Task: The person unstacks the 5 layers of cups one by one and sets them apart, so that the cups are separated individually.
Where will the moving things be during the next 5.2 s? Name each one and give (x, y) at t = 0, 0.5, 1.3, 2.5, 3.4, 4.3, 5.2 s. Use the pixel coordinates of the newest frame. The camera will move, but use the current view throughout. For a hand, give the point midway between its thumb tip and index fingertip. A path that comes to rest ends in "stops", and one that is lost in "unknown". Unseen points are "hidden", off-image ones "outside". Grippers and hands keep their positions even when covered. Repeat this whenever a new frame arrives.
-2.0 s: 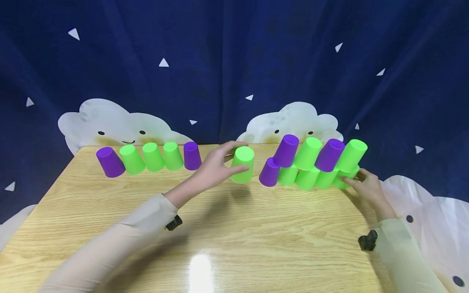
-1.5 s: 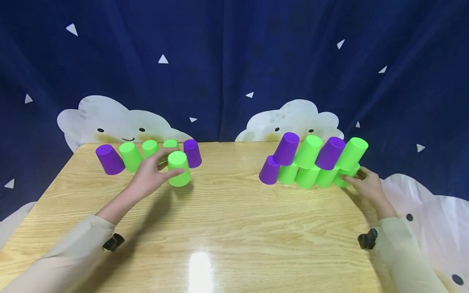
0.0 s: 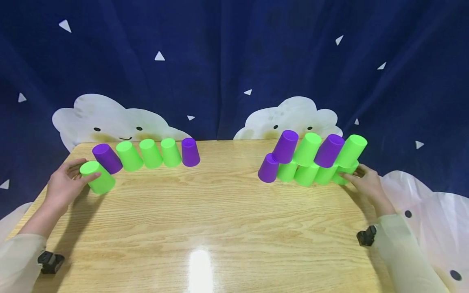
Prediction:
purple plastic cup: (286, 146) (286, 146) (286, 146) (286, 147) (273, 141) (218, 149) (135, 169)
left hand: (94, 165) (103, 148) (204, 138) (292, 137) (278, 130) (219, 139) (134, 159)

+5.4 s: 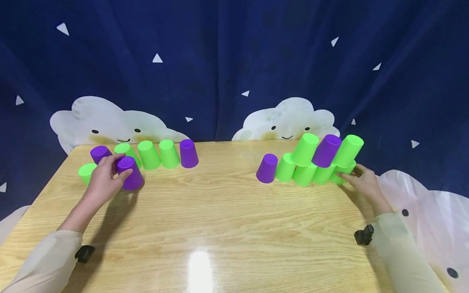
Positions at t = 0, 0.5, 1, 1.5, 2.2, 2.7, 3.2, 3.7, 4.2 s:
green plastic cup: (305, 150) (305, 150) (305, 150) (305, 150) (305, 150) (305, 150) (305, 150) (305, 149) (296, 142)
left hand: (129, 162) (127, 166) (124, 165) (138, 151) (231, 141) (285, 137) (312, 138) (314, 138) (302, 130)

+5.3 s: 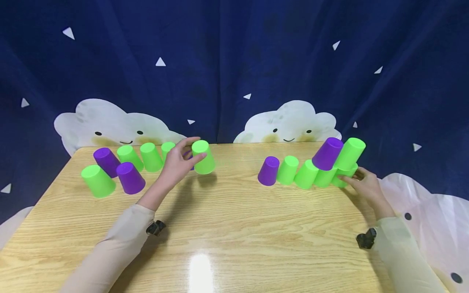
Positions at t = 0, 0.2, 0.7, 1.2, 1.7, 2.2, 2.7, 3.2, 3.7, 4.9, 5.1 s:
green plastic cup: (204, 157) (188, 163) (163, 171) (156, 174) (156, 174) (159, 170) stops
left hand: (205, 147) (189, 151) (162, 159) (154, 162) (151, 162) (166, 149) (228, 136) (296, 133) (335, 141) (337, 136) (335, 133)

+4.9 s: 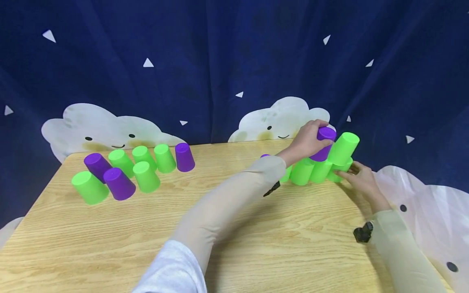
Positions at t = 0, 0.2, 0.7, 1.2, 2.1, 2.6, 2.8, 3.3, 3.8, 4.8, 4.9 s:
purple plastic cup: (323, 144) (320, 141) (297, 141) (255, 153) (183, 173) (173, 175) stops
left hand: (331, 131) (328, 128) (305, 129) (261, 142) (185, 161) (173, 164) (170, 165) (167, 165) (172, 159) (272, 137) (279, 137)

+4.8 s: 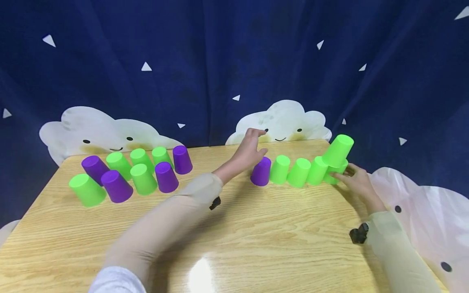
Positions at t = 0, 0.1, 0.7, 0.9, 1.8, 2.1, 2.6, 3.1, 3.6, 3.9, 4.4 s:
green plastic cup: (338, 151) (338, 151) (338, 151) (338, 151) (338, 148) (329, 141) (289, 139) (234, 152) (200, 171) (192, 176) (190, 177)
left hand: (268, 140) (276, 139) (337, 140) (344, 141) (347, 135) (338, 130) (295, 129) (239, 142) (203, 161) (195, 165) (190, 166)

